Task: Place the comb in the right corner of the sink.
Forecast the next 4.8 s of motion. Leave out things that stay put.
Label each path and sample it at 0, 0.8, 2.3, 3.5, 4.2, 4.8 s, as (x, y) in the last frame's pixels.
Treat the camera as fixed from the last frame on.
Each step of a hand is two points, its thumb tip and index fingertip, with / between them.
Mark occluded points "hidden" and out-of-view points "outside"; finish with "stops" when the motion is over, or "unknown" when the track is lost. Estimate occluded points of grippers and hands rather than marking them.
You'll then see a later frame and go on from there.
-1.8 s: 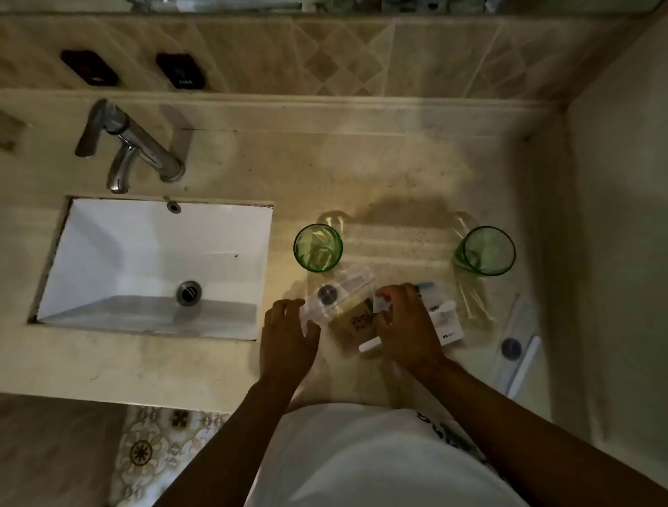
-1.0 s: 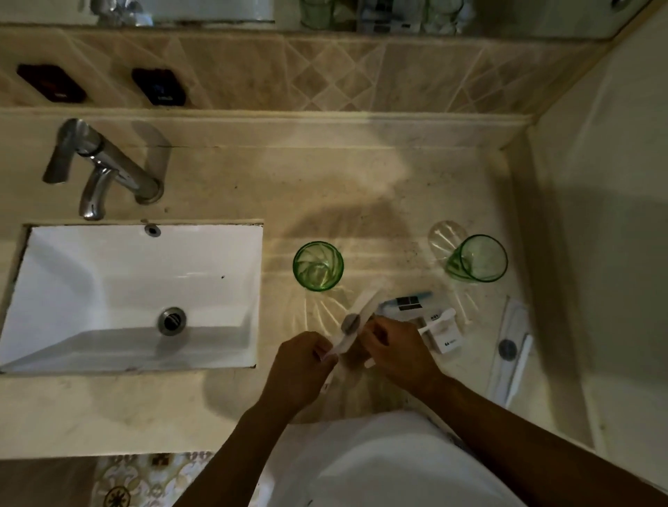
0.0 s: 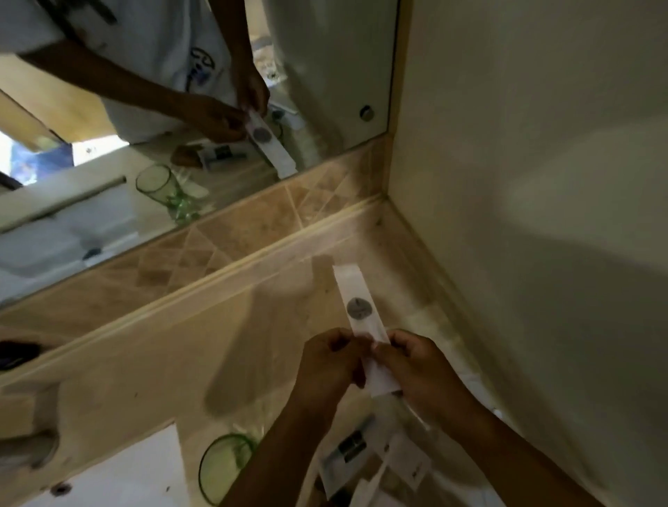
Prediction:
comb in translucent white packet: (365, 326) (390, 281) (396, 266) stops
comb in translucent white packet: (482, 397) (482, 397) (482, 397) (482, 397) (475, 444) (474, 400)
left hand: (365, 335)/(372, 347) (381, 287)/(379, 305) (357, 310)/(350, 294) (486, 502)/outside (483, 458)/(492, 473) (481, 406)/(481, 428)
right hand: (370, 340)/(365, 347) (401, 318)/(411, 295) (438, 350)/(431, 340) (514, 506)/(511, 477) (482, 449)/(482, 457) (492, 432)/(485, 426)

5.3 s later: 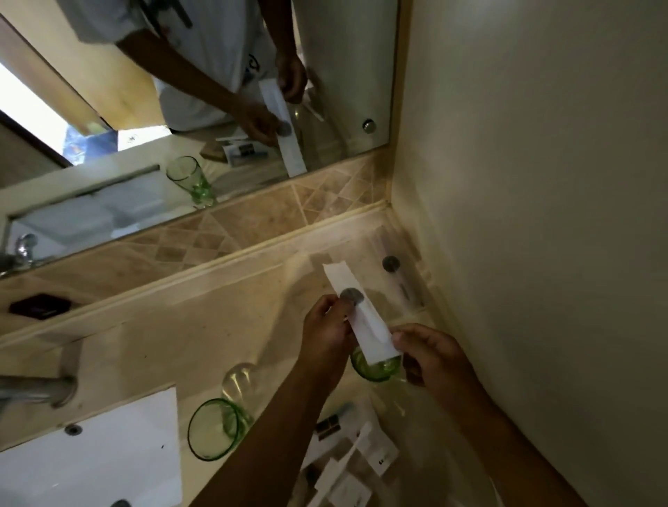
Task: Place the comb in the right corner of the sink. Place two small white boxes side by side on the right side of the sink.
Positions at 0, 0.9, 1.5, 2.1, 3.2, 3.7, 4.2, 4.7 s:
comb in translucent white packet: (360, 312) (368, 276) stops
small white box: (345, 488) (345, 488) (345, 488) (345, 488) (345, 488) (337, 494) outside outside
left hand: (354, 298)/(357, 304) (365, 279)/(363, 279) (359, 287)/(363, 267) (366, 287)/(363, 264) (288, 481)/(290, 490) outside outside outside
right hand: (389, 337)/(380, 340) (383, 299)/(386, 309) (373, 311)/(369, 295) (375, 304)/(374, 293) (381, 465)/(371, 457) outside/(341, 491) outside/(358, 491) outside/(395, 496)

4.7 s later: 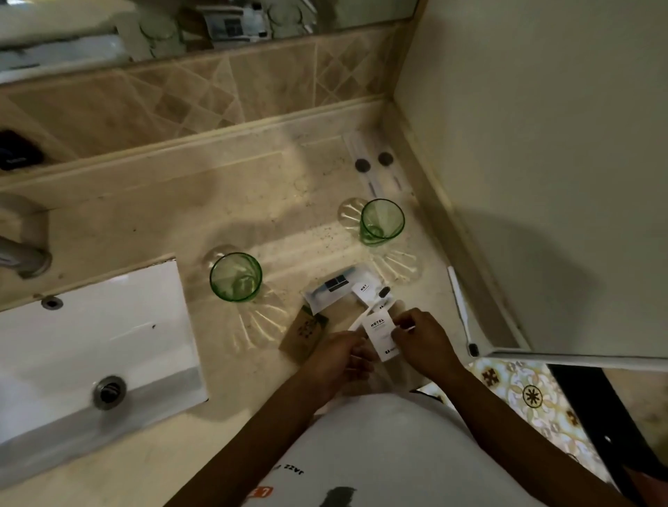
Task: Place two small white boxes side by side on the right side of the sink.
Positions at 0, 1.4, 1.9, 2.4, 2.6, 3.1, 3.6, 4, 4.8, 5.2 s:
small white box: (382, 335) (336, 150) (331, 152) stops
small white box: (374, 295) (374, 295) (374, 295) (374, 295) (374, 295) (375, 297) (387, 292) (389, 276) (340, 265) (322, 239)
left hand: (363, 342)/(372, 342) (327, 153)/(325, 150) (323, 154)/(326, 149) (323, 185)/(328, 182) (335, 248)/(346, 249) (363, 300)/(375, 300) (379, 298)/(386, 292) (382, 280)/(384, 273) (327, 270)/(335, 267) (308, 238)/(309, 234)
right hand: (396, 331)/(396, 325) (349, 156)/(347, 142) (339, 165)/(337, 153) (389, 167)/(387, 156) (415, 214)/(412, 205) (390, 311)/(387, 291) (411, 291)/(398, 286) (405, 287)/(408, 271) (358, 281)/(351, 258) (342, 240)/(334, 223)

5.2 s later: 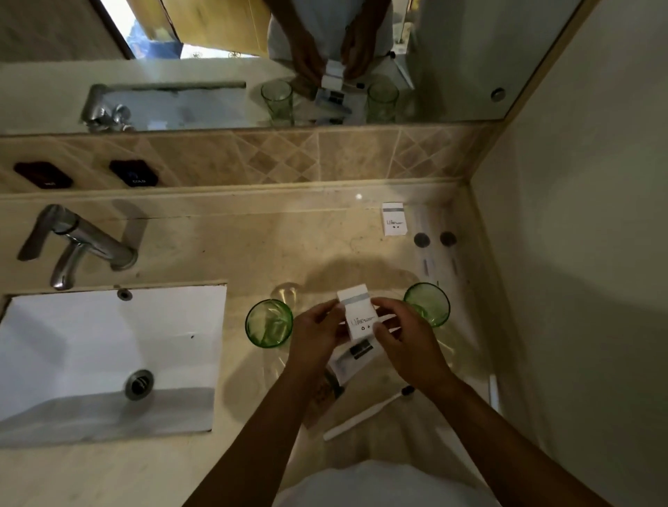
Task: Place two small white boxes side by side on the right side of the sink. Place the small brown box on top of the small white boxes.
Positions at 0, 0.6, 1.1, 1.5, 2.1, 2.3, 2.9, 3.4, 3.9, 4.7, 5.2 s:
small white box: (358, 312) (362, 234) (369, 225) (371, 221) (374, 218) (375, 218) (373, 226) stops
small brown box: (322, 398) (322, 398) (322, 398) (322, 398) (322, 398) (322, 398) (322, 398) (322, 398) (311, 404) (338, 355) (373, 239)
left hand: (344, 308)/(346, 304) (358, 231)/(354, 226) (368, 241)/(364, 225) (371, 237)/(373, 221) (376, 234)/(378, 211) (380, 238)/(378, 212) (360, 353)/(362, 354) (346, 413)/(348, 404) (306, 443)/(291, 413) (316, 381)/(315, 360) (351, 260)/(349, 242)
right hand: (377, 321)/(373, 300) (374, 238)/(371, 229) (381, 235)/(378, 223) (391, 234)/(387, 216) (391, 235)/(392, 209) (397, 235)/(404, 205) (455, 345)/(455, 334) (388, 421)/(383, 410) (317, 426)/(325, 396) (363, 351)/(367, 344) (393, 244)/(393, 233)

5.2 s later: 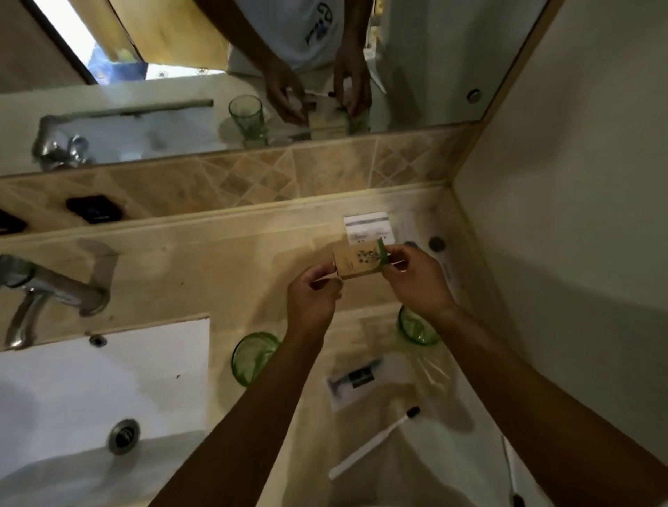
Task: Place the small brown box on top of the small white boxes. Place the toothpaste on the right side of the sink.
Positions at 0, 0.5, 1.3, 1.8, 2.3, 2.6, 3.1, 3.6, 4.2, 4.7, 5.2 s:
small brown box: (359, 258) (368, 222) stops
white sachet with black label and blue razor: (361, 378) (361, 378) (361, 378) (361, 378) (361, 378) (361, 378) (358, 376) (351, 376) (349, 359) (312, 338) (316, 285)
left hand: (338, 284)/(334, 265) (349, 231)/(352, 220) (338, 262)/(340, 255) (323, 400)/(335, 399) (354, 447)/(363, 450) (346, 450)/(353, 448) (332, 406)/(329, 382) (324, 388)/(316, 359) (314, 365)/(310, 350) (266, 327)/(274, 324) (299, 254)/(301, 260)
right hand: (381, 263)/(379, 250) (381, 231)/(380, 223) (407, 246)/(405, 236) (458, 359)/(454, 349) (458, 453)/(453, 441) (435, 455)/(429, 444) (371, 376)/(366, 407) (352, 391)/(350, 402) (398, 350)/(401, 365) (355, 336)/(350, 341) (317, 287)/(321, 289)

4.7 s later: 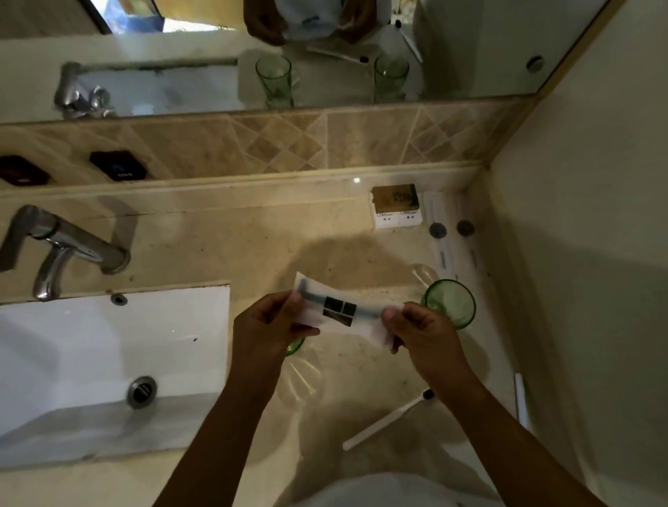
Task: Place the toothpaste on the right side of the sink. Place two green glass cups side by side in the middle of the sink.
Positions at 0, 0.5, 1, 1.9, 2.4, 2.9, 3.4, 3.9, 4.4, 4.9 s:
white sachet with black label and blue razor: (339, 310) (342, 258) (348, 237) (348, 224) stops
green glass cup: (293, 344) (293, 344) (293, 344) (293, 344) (293, 344) (293, 344) (293, 344) (293, 344) (281, 323) (283, 266)
left hand: (296, 295)/(303, 293) (328, 225)/(329, 232) (332, 224)/(322, 209) (345, 247)/(352, 222) (327, 245)/(327, 229) (219, 350)/(231, 346) (244, 383)/(246, 368) (253, 373)/(253, 343) (260, 362)/(259, 332) (262, 296)/(265, 274)
right hand: (385, 312)/(379, 316) (344, 261)/(348, 263) (358, 237)/(360, 240) (345, 243)/(351, 221) (345, 252)/(343, 238) (333, 351)/(321, 331) (311, 358)/(312, 329) (310, 354)/(315, 330) (299, 357)/(302, 324) (297, 296)/(302, 270)

